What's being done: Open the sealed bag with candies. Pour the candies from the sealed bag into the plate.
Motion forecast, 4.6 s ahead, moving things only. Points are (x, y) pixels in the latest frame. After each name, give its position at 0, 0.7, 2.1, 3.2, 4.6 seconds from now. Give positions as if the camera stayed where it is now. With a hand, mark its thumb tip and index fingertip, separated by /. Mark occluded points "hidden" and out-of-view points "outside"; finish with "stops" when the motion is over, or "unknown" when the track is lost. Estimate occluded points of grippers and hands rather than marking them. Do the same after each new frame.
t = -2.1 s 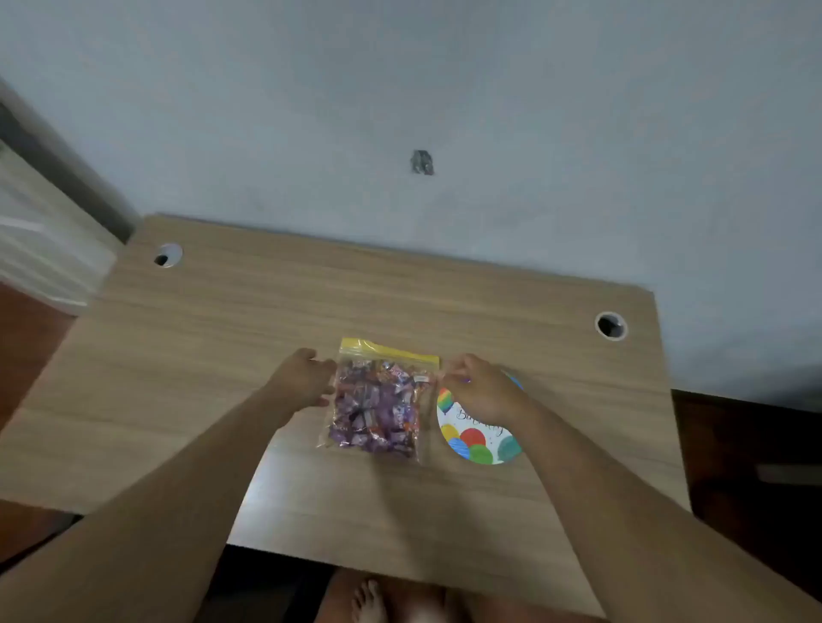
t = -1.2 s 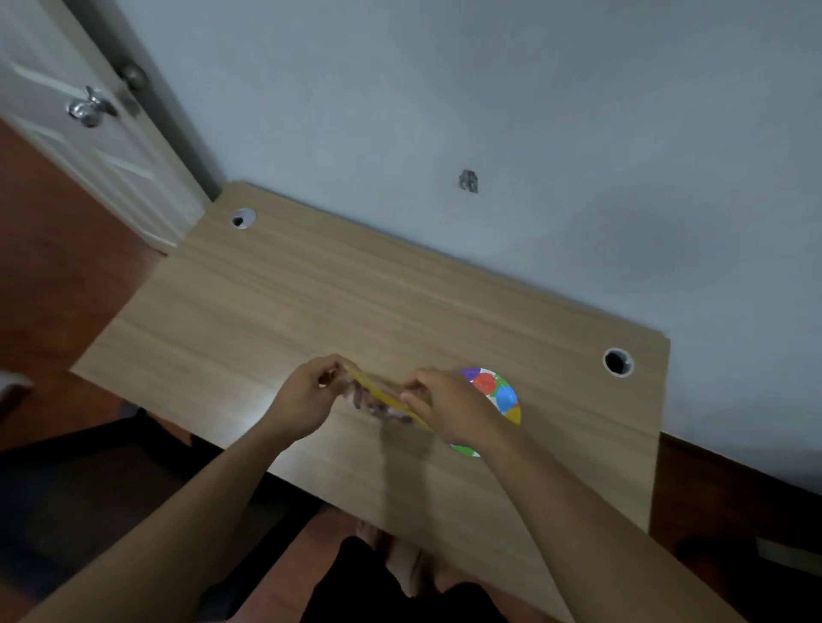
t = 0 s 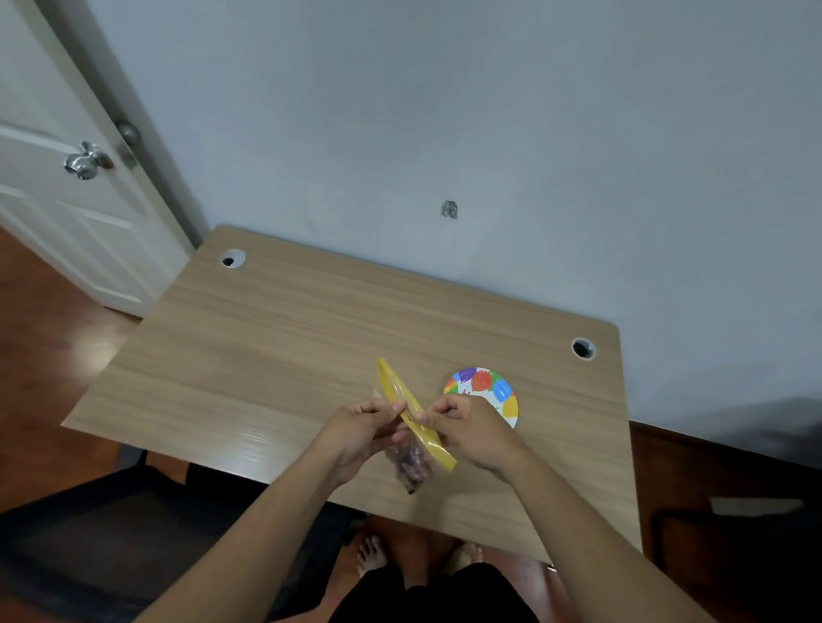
clear zip bag with yellow seal: (410, 430) (415, 413) (464, 391) (475, 442) (481, 451)
left hand: (404, 407)/(407, 415) (386, 410)/(402, 411) (440, 379)/(444, 402) (470, 420)/(468, 426) (472, 435)/(472, 445)
right hand: (416, 420)/(427, 423) (451, 395)/(456, 402) (531, 336)/(504, 353) (482, 441)/(480, 435) (489, 449)/(488, 456)

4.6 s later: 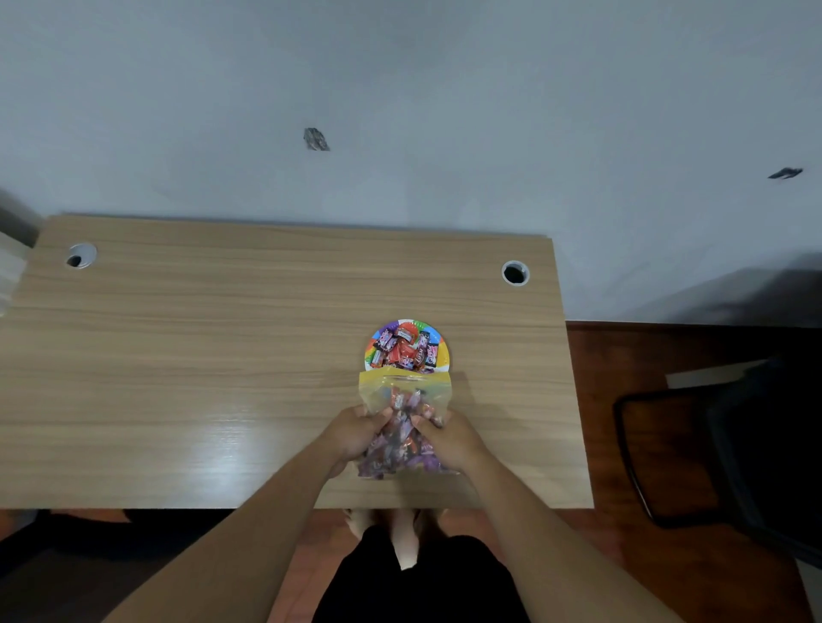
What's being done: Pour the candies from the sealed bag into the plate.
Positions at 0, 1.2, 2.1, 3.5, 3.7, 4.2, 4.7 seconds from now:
clear zip bag with yellow seal: (405, 423) (398, 417) (399, 417) (383, 419) (384, 430) (390, 436) (393, 431)
left hand: (392, 409)/(396, 417) (391, 409)/(391, 408) (390, 414)/(391, 406) (362, 396)/(369, 400) (357, 396)/(366, 410) (384, 426)/(389, 435) (384, 418)/(383, 434)
right hand: (412, 419)/(416, 423) (413, 419)/(416, 423) (410, 420)/(414, 416) (412, 405)/(405, 422) (412, 405)/(402, 420) (396, 443)/(396, 440) (403, 431)/(402, 434)

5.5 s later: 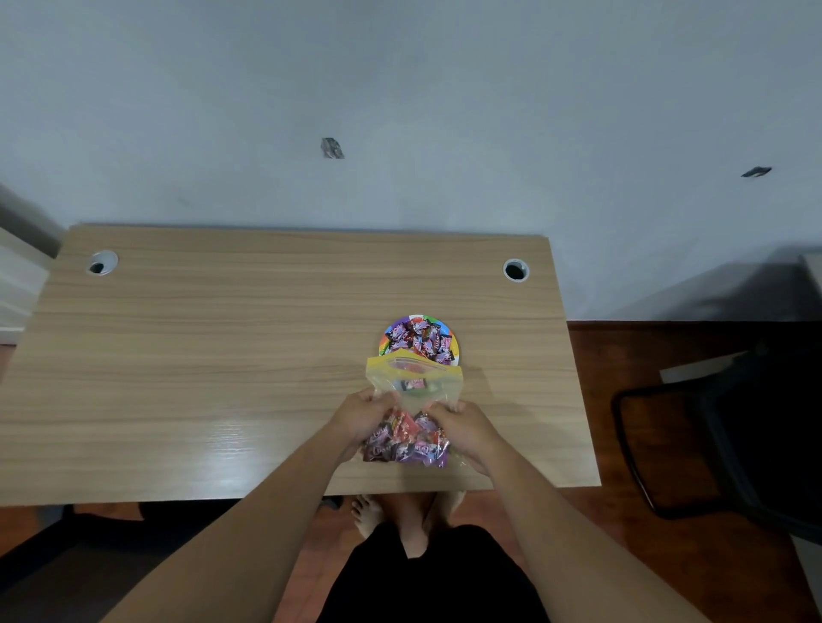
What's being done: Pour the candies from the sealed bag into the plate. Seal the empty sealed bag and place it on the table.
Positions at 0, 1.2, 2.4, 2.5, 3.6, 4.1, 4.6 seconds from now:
clear zip bag with yellow seal: (411, 410) (412, 400) (418, 401) (416, 405) (365, 391) (335, 379) (328, 372)
left hand: (401, 395)/(403, 402) (405, 389)/(401, 393) (407, 379)/(406, 377) (393, 370)/(403, 376) (313, 393)/(316, 402) (305, 370)/(302, 372) (300, 359)/(297, 360)
right hand: (424, 408)/(420, 416) (427, 403)/(421, 392) (436, 402)/(432, 397) (433, 409)/(428, 404) (367, 419)/(382, 385) (336, 377)/(345, 374) (305, 360)/(319, 362)

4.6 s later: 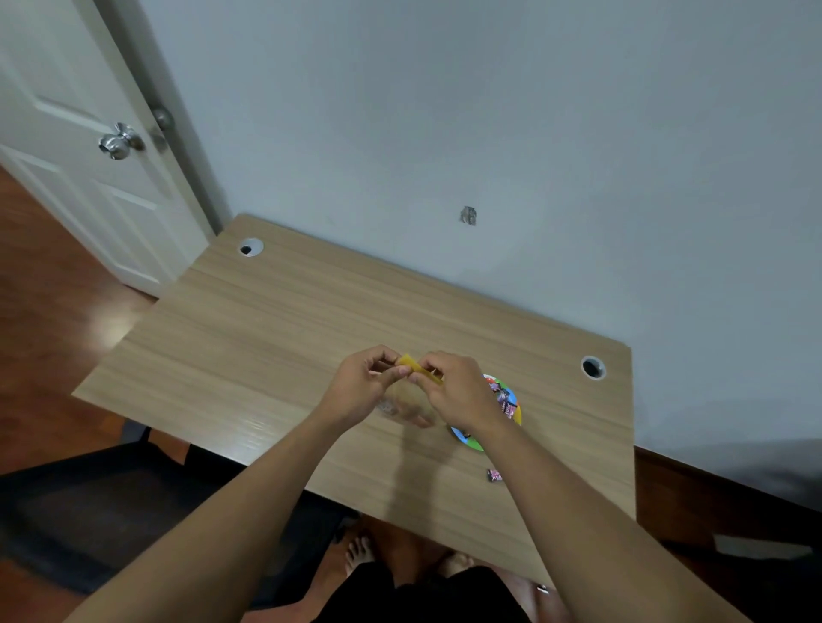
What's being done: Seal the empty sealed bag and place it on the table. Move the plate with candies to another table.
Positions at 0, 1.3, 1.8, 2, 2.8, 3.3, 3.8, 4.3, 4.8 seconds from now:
clear zip bag with yellow seal: (408, 396) (373, 357) (365, 375) (364, 384) (372, 375) stops
purple wrapped candy: (495, 475) (495, 475) (495, 475) (495, 475) (495, 475) (506, 470) (510, 415) stops
left hand: (405, 373)/(401, 373) (328, 322)/(322, 325) (317, 340)/(314, 344) (314, 353)/(314, 359) (382, 383)/(391, 374) (439, 421)/(438, 417) (449, 412)/(454, 409) (448, 405)/(457, 399) (458, 399)/(464, 392)
right hand: (412, 375)/(421, 380) (409, 359)/(429, 370) (399, 375)/(423, 382) (409, 386)/(420, 391) (504, 457)/(504, 447) (501, 492)/(500, 478) (498, 429)/(500, 417) (518, 427)/(518, 423) (534, 423)/(534, 421)

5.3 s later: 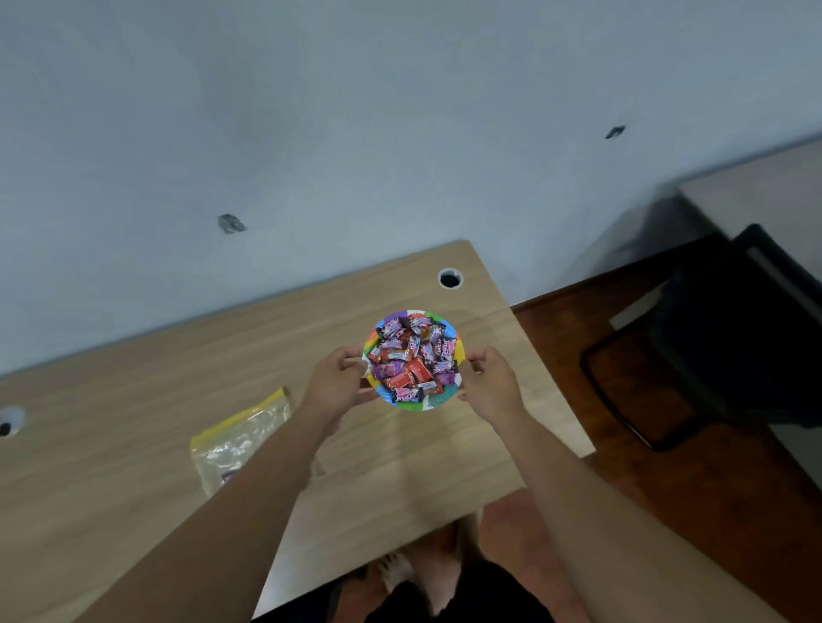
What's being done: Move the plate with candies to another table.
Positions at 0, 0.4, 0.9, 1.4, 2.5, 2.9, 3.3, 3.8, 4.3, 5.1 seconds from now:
colorful paper plate: (414, 360) (472, 372) (614, 442) outside outside outside outside outside outside outside
left hand: (364, 365)/(374, 360) (420, 370)/(430, 366) (551, 427)/(569, 424) (790, 617)/(799, 609) outside outside outside outside outside outside
right hand: (463, 365)/(464, 362) (526, 387)/(527, 385) (689, 473)/(683, 470) outside outside outside outside outside outside outside

